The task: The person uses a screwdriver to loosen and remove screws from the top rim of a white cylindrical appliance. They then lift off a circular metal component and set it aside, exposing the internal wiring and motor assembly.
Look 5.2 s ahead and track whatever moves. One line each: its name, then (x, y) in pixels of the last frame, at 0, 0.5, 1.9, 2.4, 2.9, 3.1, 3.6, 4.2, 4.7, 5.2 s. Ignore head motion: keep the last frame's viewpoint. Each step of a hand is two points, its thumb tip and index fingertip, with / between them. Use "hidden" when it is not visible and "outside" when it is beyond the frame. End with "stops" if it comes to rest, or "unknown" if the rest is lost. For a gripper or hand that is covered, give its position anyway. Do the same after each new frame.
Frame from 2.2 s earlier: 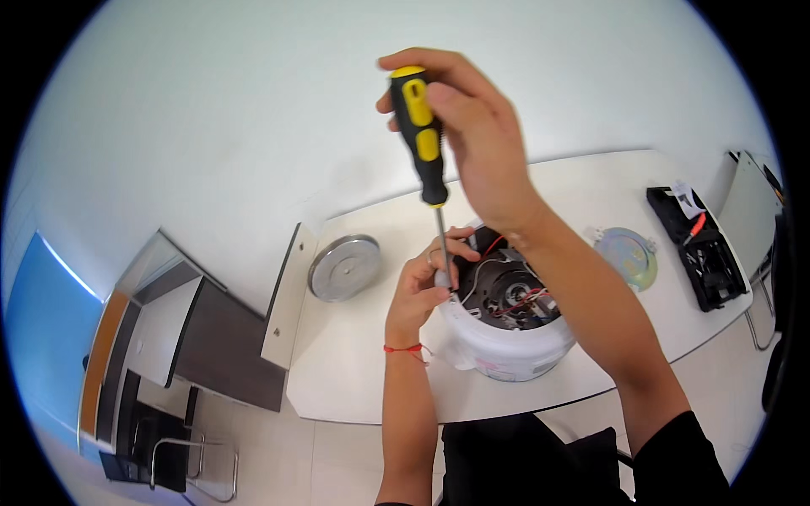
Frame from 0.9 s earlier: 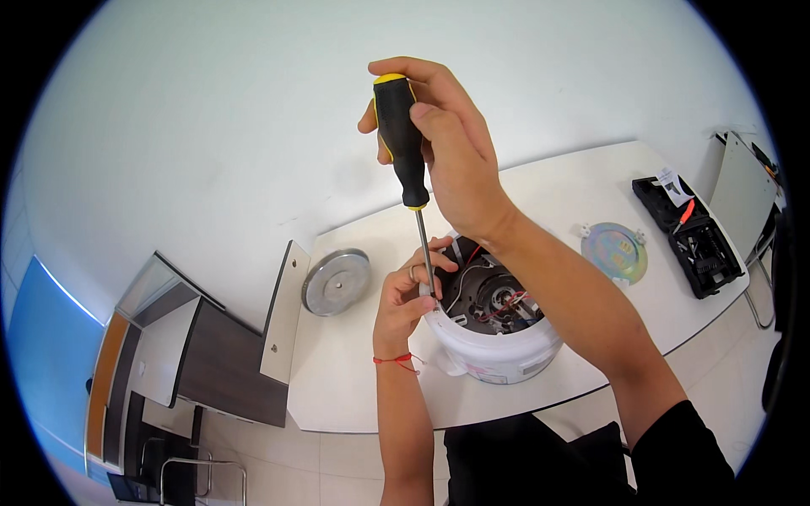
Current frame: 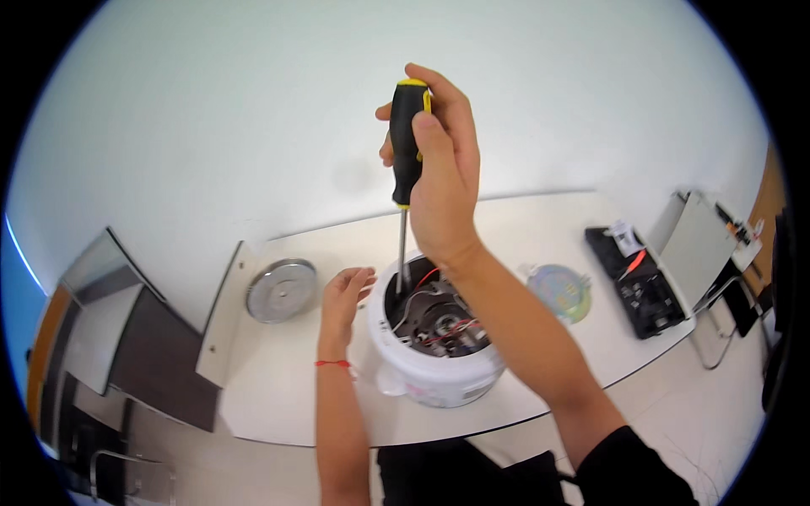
black and yellow screwdriver: (405, 181) (406, 192) (409, 204) (402, 209) (405, 213) (403, 213) (374, 222) (377, 216) (387, 227) (385, 229)
left hand: (363, 271)/(370, 272) (383, 303)/(388, 303) (361, 274)/(356, 265) (375, 316)/(376, 297) (386, 321)/(381, 308) (387, 319)/(382, 310) (385, 320)/(384, 310) (383, 319)/(385, 314) stops
right hand: (419, 114)/(406, 72) (409, 129)/(397, 89) (452, 122)/(417, 93) (440, 124)/(401, 94) (449, 127)/(406, 92) (447, 129)/(406, 93) (349, 122)/(345, 95) (365, 92)/(337, 100) (338, 100)/(348, 136) (346, 110)/(364, 164)

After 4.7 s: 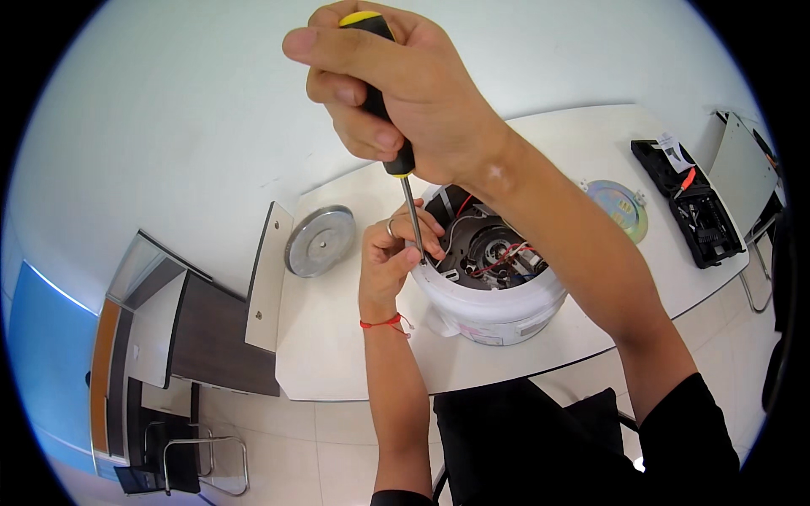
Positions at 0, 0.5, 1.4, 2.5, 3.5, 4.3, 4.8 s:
black and yellow screwdriver: (392, 142) (388, 143) (384, 145) (381, 147) (384, 136) (375, 146) (364, 147)
left hand: (420, 254)/(428, 251) (419, 257)/(424, 253) (411, 216)/(421, 174) (420, 216)/(441, 179) (417, 222)/(440, 175) (420, 216)/(432, 179) (416, 216)/(436, 182)
right hand: (292, 17)/(321, 53) (302, 23)/(343, 74) (323, 15)/(342, 61) outside/(369, 65) (331, 1)/(323, 50) (336, 3)/(278, 38) (328, 26)/(293, 42)

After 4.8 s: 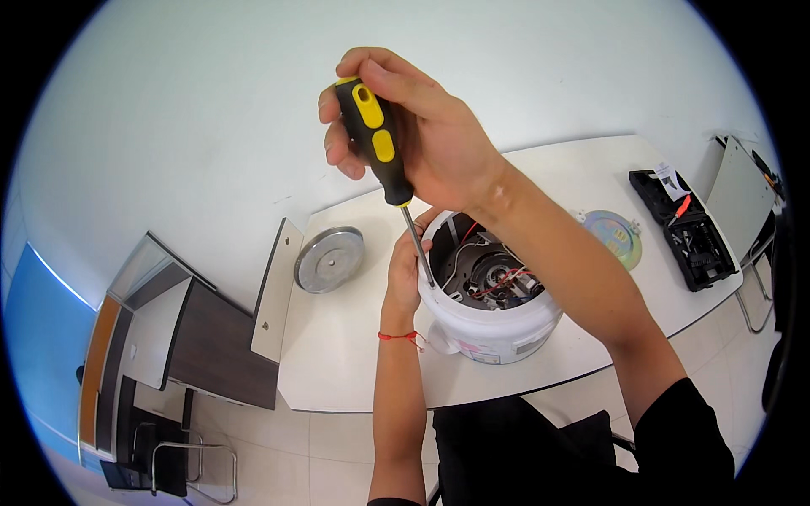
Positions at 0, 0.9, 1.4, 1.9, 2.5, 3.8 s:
black and yellow screwdriver: (391, 177) (391, 175) (389, 172) (395, 171) (398, 174) (425, 158)
right hand: (368, 68)/(335, 77) (359, 89)/(325, 52) (359, 77)/(326, 73) (370, 78)/(326, 71) (377, 73)/(326, 75) (380, 38)/(394, 79)

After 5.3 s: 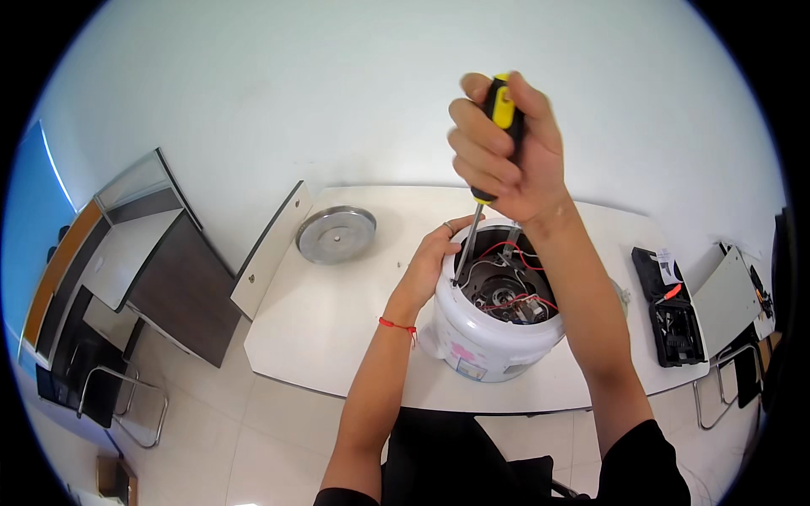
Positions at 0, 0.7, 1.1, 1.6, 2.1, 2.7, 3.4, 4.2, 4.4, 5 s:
black and yellow screwdriver: (487, 180) (481, 164) (479, 175) (471, 168) (475, 171) (463, 169) (460, 164) (470, 167) (471, 166) (458, 167)
small metal screw: (454, 283) (452, 281) (457, 282) (462, 280) (471, 279) (465, 279) (469, 279) stops
right hand: (522, 61)/(479, 101) (488, 66)/(467, 91) (494, 83)/(465, 107) (492, 84)/(446, 91) (498, 88)/(437, 86) (487, 72)/(430, 70) (488, 74)/(434, 66) (502, 75)/(451, 55) (499, 76)/(445, 58) (431, 126)/(435, 54)

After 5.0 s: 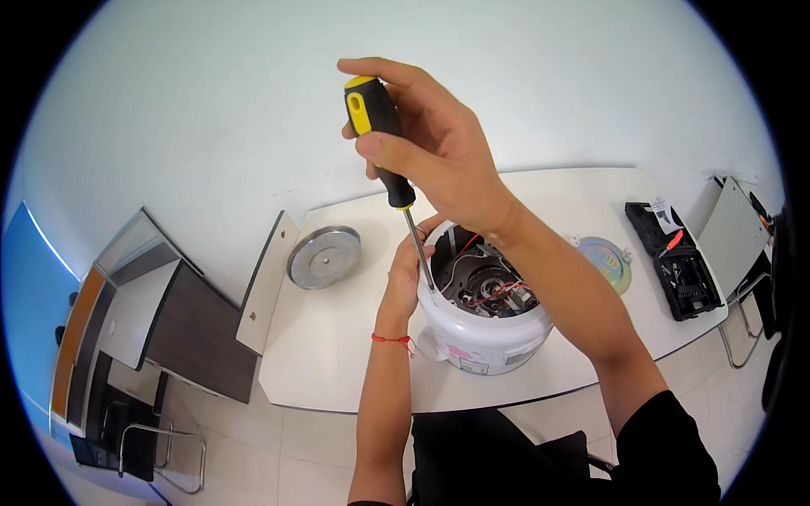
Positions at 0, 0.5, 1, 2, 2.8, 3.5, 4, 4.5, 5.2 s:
black and yellow screwdriver: (394, 181) (440, 142) (458, 138) (633, 163) (622, 166) (600, 167) (608, 171) (602, 171) (595, 168)
small metal screw: (433, 287) (428, 268) (443, 259) (405, 273) hidden hidden hidden hidden hidden
left hand: (426, 244)/(445, 220) (402, 252)/(419, 229) (444, 267)/(442, 258) (403, 279)/(396, 279) (449, 215)/(450, 201) (543, 285)/(566, 228) (546, 277)/(576, 224) (538, 283)/(570, 230) (538, 285)/(565, 232)
right hand: (356, 148)/(343, 73) (421, 80)/(436, 21) (448, 77)/(465, 23) (687, 131)/(675, 57) (640, 125)/(617, 56) (649, 152)/(620, 69) (660, 165)/(635, 83) (657, 161)/(626, 81) (636, 140)/(595, 73)

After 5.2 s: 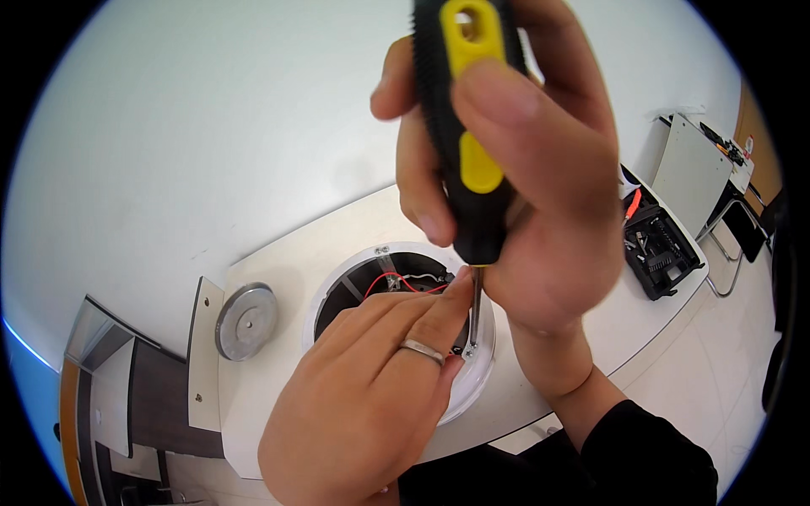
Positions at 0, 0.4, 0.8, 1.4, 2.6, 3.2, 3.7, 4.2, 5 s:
black and yellow screwdriver: (478, 209) (467, 197) (489, 198) (444, 221) (456, 218) (434, 243) (443, 243) (443, 236) (443, 251)
left hand: (441, 365)/(465, 291) (444, 384)/(457, 334) (456, 413)/(462, 390) (445, 413)/(450, 397) (451, 418)/(459, 400) (450, 420)/(455, 396) (447, 419)/(452, 394) (454, 418)/(459, 395) (444, 407)/(436, 404)
right hand: (564, 130)/(453, 14) (532, 90)/(423, 11) (546, 65)/outside (501, 76)/(378, 24) (484, 55)/(346, 34) (477, 38)/(335, 40) (467, 12)/(299, 53) (467, 67)/(310, 72) (418, 28)/(322, 224)

